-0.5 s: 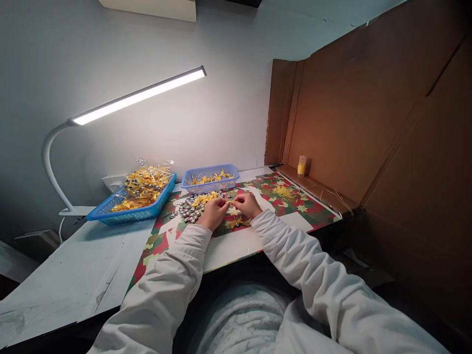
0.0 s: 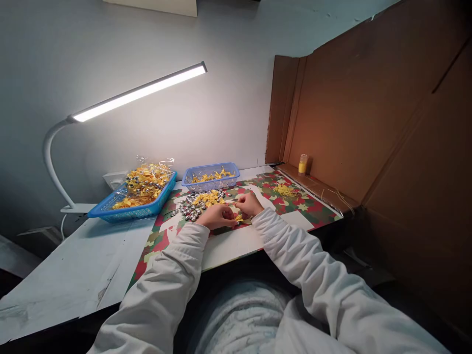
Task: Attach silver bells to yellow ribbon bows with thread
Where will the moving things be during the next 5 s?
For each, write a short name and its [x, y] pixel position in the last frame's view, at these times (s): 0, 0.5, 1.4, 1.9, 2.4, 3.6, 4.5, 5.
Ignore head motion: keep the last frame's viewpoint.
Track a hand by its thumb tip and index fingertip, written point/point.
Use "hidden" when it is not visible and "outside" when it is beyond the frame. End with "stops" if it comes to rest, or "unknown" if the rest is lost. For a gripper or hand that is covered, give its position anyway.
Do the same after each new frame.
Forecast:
yellow ribbon bow: [237, 218] [232, 210] [231, 206] [230, 206] [229, 206] [231, 205] [233, 200] [231, 204]
left hand: [235, 223]/[231, 222] [235, 216]/[229, 213] [235, 211]/[230, 208] [236, 211]/[230, 208] [233, 210]/[226, 207] [232, 207]/[221, 203] [226, 198]/[216, 198] [224, 199]/[212, 198]
right hand: [235, 204]/[238, 209] [234, 205]/[235, 207] [232, 207]/[234, 209] [232, 207]/[234, 210] [231, 204]/[229, 208] [229, 201]/[230, 203] [231, 195]/[235, 197] [228, 200]/[231, 201]

